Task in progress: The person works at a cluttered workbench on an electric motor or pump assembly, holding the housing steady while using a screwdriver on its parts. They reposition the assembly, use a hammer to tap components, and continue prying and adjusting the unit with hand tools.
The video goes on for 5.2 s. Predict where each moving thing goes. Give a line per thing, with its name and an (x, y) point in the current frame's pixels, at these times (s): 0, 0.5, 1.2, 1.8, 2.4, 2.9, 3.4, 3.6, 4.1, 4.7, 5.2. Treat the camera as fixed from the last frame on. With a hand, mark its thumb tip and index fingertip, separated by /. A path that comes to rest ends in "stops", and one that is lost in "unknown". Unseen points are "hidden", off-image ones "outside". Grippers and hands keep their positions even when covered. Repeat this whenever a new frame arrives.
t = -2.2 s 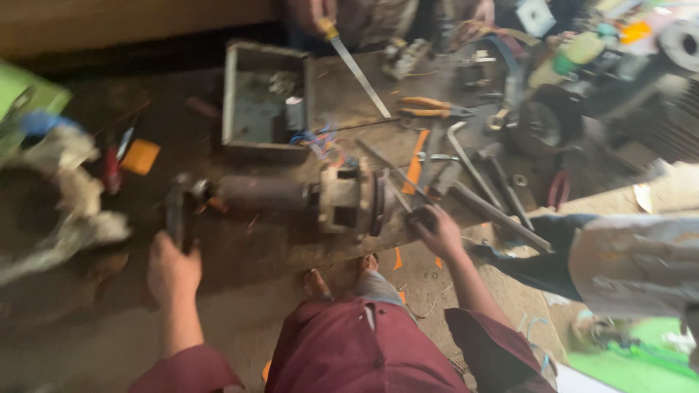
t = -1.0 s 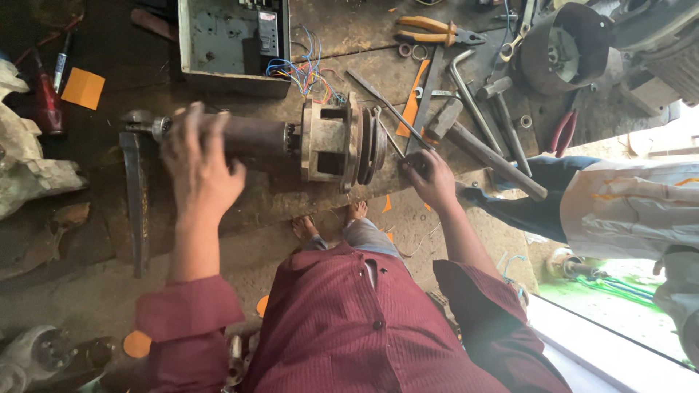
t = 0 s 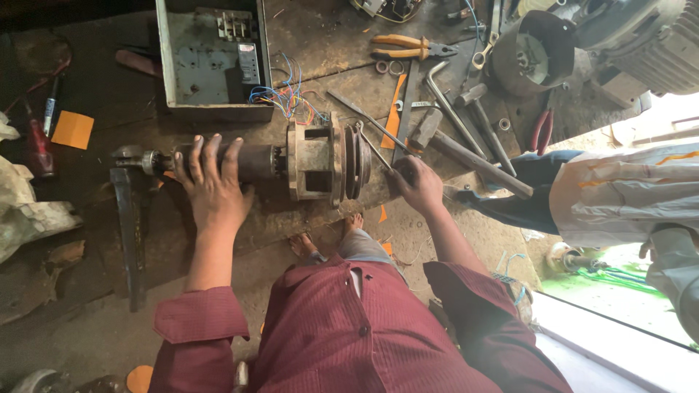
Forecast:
short dark metal chisel: hidden hidden hidden hidden hidden hidden outside outside outside outside (104, 303)
thin steel spanner: (377, 152) (377, 151) (376, 162) (378, 168) (378, 166) (379, 164) (379, 168) (379, 166) (379, 167) (377, 170) (379, 165)
left hand: (251, 188)/(237, 140) (251, 187)/(237, 140) (254, 184)/(234, 135) (241, 175)/(230, 133) (238, 173)/(230, 132) (201, 191)/(193, 164) outside outside outside (73, 352)/(25, 333) (151, 285)/(134, 283)

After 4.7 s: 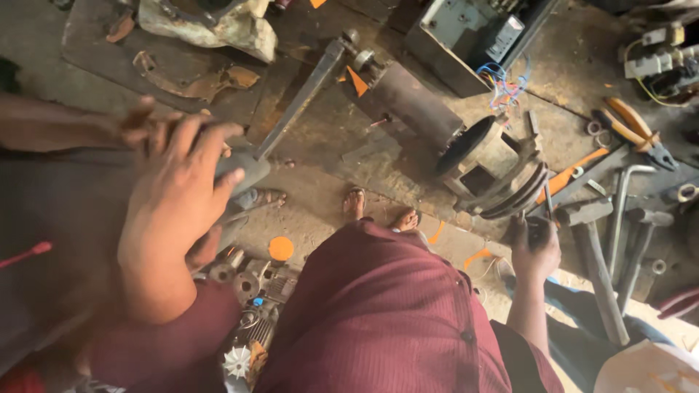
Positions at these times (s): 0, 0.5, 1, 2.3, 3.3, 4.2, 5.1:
small metal hammer: (638, 251) (638, 251) (638, 251) (638, 251) (676, 238) (683, 256) outside
short dark metal chisel: (230, 117) (377, 169) (684, 204) (651, 210) (611, 214) (594, 197) (599, 202)
thin steel spanner: (522, 216) (544, 215) (551, 215) (543, 232) stops
left hand: (238, 166)/(229, 127) (347, 170)/(346, 159) (582, 193)/(597, 176) (567, 201)/(581, 186) (542, 199)/(560, 184) (543, 199)/(565, 190) (546, 201)/(564, 193)
right hand: (519, 221)/(531, 221) (522, 224)/(532, 227) (523, 225)/(531, 228) (584, 265)/(600, 251) (662, 249)/(680, 255) (615, 307)/(637, 299) (602, 299)/(634, 257)

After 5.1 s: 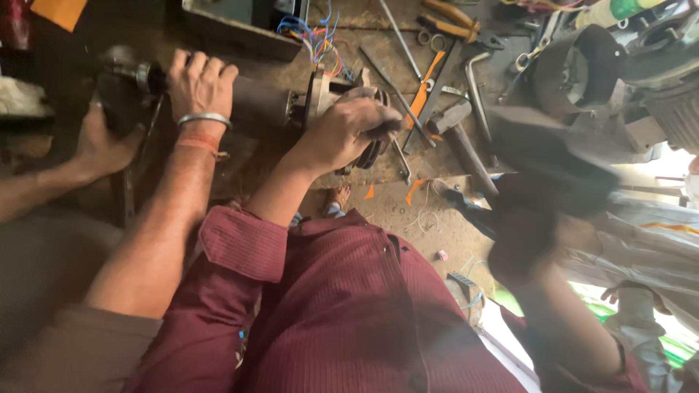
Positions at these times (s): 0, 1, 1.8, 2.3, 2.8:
small metal hammer: (541, 175) (588, 187) (438, 141) (516, 145) (537, 187)
right hand: (458, 198)/(464, 151) (469, 195)/(487, 145) (468, 199)/(473, 187) (486, 192)/(488, 181) (465, 194)/(471, 176)

